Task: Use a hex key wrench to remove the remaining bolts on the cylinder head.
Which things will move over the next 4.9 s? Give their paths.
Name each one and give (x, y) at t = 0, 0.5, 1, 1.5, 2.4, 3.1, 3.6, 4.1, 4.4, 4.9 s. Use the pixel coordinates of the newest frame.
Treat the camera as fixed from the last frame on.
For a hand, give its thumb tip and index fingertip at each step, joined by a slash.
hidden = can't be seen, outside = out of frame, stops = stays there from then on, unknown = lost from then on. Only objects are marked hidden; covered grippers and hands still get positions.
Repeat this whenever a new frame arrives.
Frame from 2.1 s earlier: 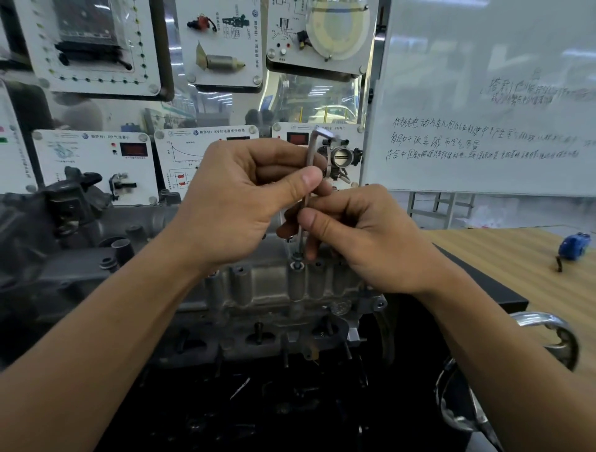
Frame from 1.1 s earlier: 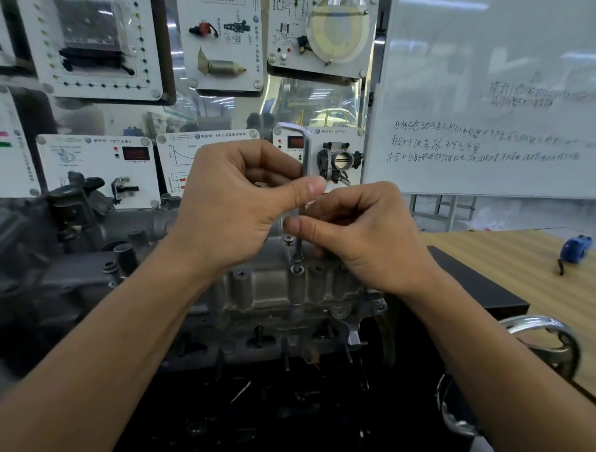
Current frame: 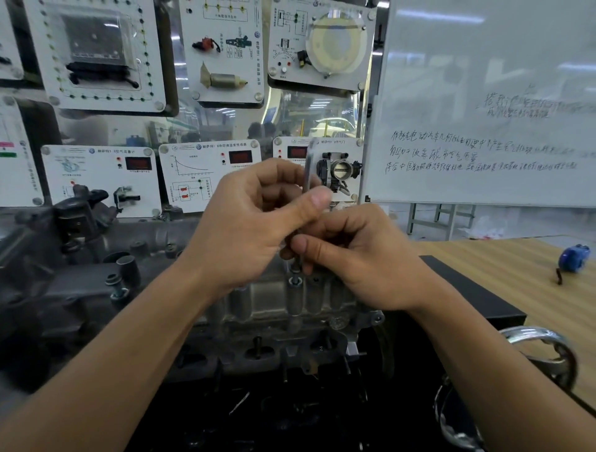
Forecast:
L-shaped steel hex key: (305, 200) (308, 200) (305, 201) (301, 203) (302, 199) (380, 210) (382, 211) stops
left hand: (327, 196)/(318, 192) (324, 202)/(306, 196) (317, 192)/(325, 187) (315, 187)/(321, 185) (310, 183)/(323, 178) (386, 206)/(394, 199) (405, 207)/(405, 199) (410, 202)/(379, 203) (396, 194)/(401, 186) (389, 195)/(407, 189)
right hand: (295, 240)/(291, 250) (295, 237)/(297, 241) (296, 232)/(289, 243) (295, 235)/(289, 242) (302, 231)/(288, 242) (370, 228)/(360, 246) (370, 230)/(368, 246) (366, 231)/(371, 247) (377, 226)/(364, 243) (374, 226)/(363, 239)

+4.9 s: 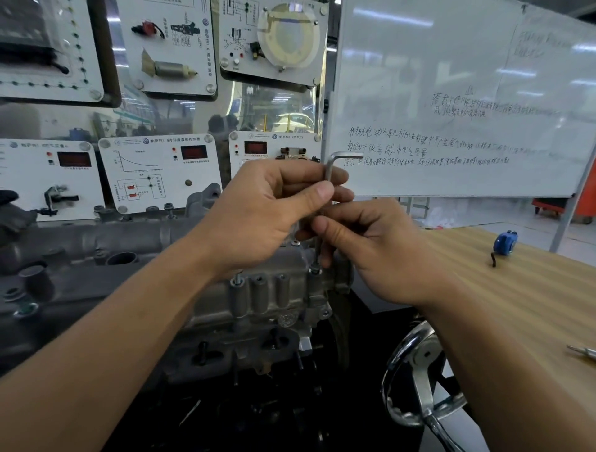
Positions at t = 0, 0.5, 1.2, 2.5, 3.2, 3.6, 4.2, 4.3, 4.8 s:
left hand: (326, 190)/(344, 183) (347, 192)/(327, 187) (336, 189)/(330, 181) (329, 178)/(340, 178) (338, 181)/(339, 174) (350, 182)/(344, 164) (357, 183)/(326, 182) (349, 177)/(342, 169) (349, 184)/(332, 173)
right hand: (315, 220)/(305, 234) (309, 226)/(323, 236) (307, 228)/(314, 231) (318, 217)/(307, 231) (320, 217)/(310, 231) (315, 220)/(319, 227) (309, 212)/(319, 225) (317, 211)/(314, 224) (312, 207)/(322, 223)

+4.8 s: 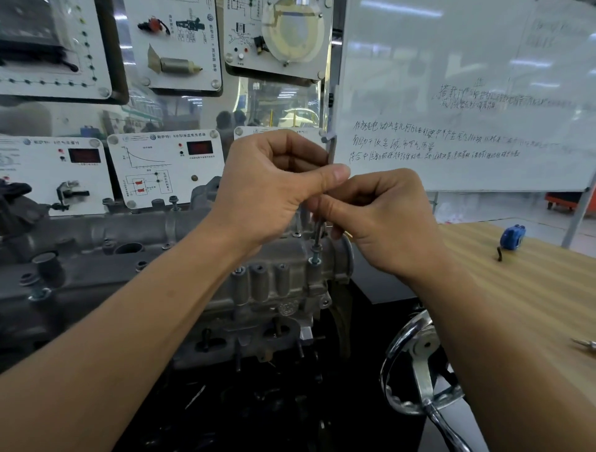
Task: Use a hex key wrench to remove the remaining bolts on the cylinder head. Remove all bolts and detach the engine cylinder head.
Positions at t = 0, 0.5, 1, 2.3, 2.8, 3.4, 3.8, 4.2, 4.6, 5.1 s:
L-shaped steel hex key: (325, 191) (339, 192) (341, 189) (327, 181) (328, 182) outside outside outside outside outside
left hand: (346, 174)/(329, 164) (343, 173)/(322, 159) (351, 166)/(327, 164) (342, 160)/(317, 164) (337, 156)/(317, 161) (516, 189)/(520, 211) outside (572, 342)/(580, 346) (297, 272)/(317, 274) (223, 265)/(292, 279)
right hand: (310, 197)/(320, 213) (305, 202)/(314, 215) (310, 203)/(313, 223) (303, 226)/(316, 236) (307, 222)/(307, 235) (513, 214)/(515, 258) outside (573, 330)/(595, 340) (309, 244)/(322, 249) (236, 177)/(264, 204)

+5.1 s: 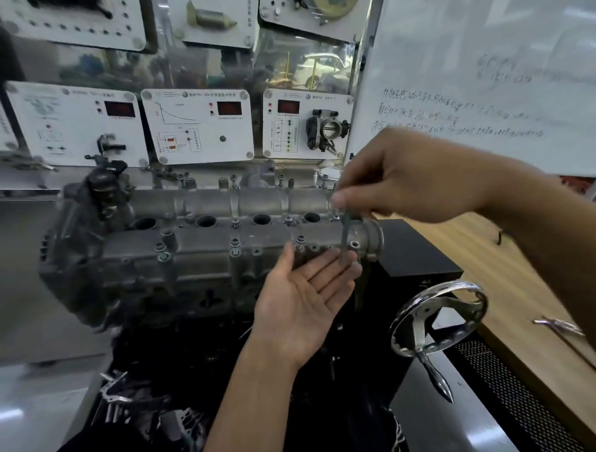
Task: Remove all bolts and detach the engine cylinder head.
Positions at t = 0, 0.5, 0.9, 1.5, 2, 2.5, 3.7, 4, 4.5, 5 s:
bunch of long dark bolts: (346, 233) (282, 314) (273, 317) (212, 319) (166, 326) (164, 315) (128, 284) (151, 243) (229, 230) (223, 215)
left hand: (292, 244)/(340, 258) (262, 267)/(321, 275) (256, 271)/(307, 270) (208, 278)/(235, 272) (156, 283)/(184, 279) (160, 272)/(182, 264) (122, 245)/(143, 233) (143, 201)/(165, 185) (221, 194)/(238, 179) (214, 179)/(229, 169)
right hand: (327, 196)/(343, 214) (286, 249)/(301, 241) (259, 286)/(289, 285) (184, 192)/(210, 209) (133, 252)/(159, 238) (119, 275)/(134, 276) (140, 140)/(153, 143) (214, 177)/(240, 185) (234, 176)/(237, 181) (228, 178)/(241, 184)

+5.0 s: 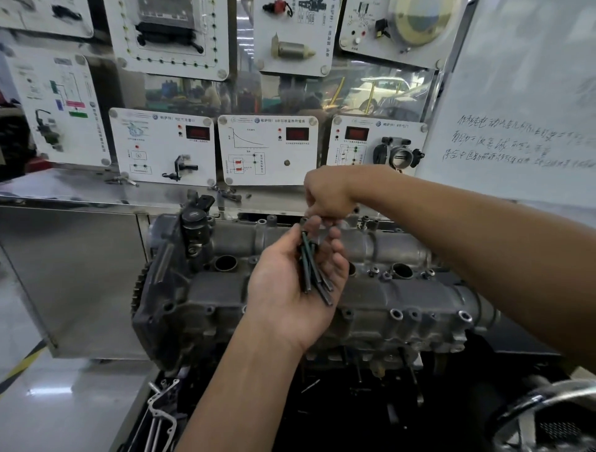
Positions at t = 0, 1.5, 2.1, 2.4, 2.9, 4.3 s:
bunch of long dark bolts: (313, 267) (328, 251) (352, 251) (372, 254) (365, 255) (263, 230)
left hand: (305, 226)/(326, 218) (308, 216)/(338, 216) (339, 221)/(363, 217) (357, 218)/(379, 215) (350, 221)/(379, 212) (251, 207)/(266, 194)
right hand: (307, 215)/(319, 222) (357, 215)/(372, 216) (368, 171)/(369, 166) (402, 223)/(414, 229) (336, 217)/(350, 226) (299, 230)/(302, 231)

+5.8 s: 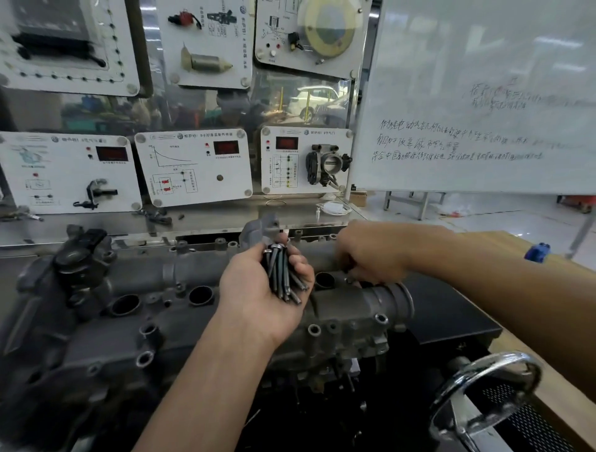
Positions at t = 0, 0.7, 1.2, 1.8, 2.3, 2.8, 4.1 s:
bunch of long dark bolts: (282, 273) outside outside outside outside hidden hidden
grey metal cylinder head cover: (205, 315) (205, 315) (205, 315) (205, 315) (205, 315) (205, 315) (275, 260)
left hand: (273, 241)/(292, 235) outside outside outside outside (313, 219)/(319, 224) (116, 219)/(64, 230)
right hand: (357, 270)/(366, 271) outside outside outside outside (333, 197)/(349, 229) (378, 197)/(404, 212)

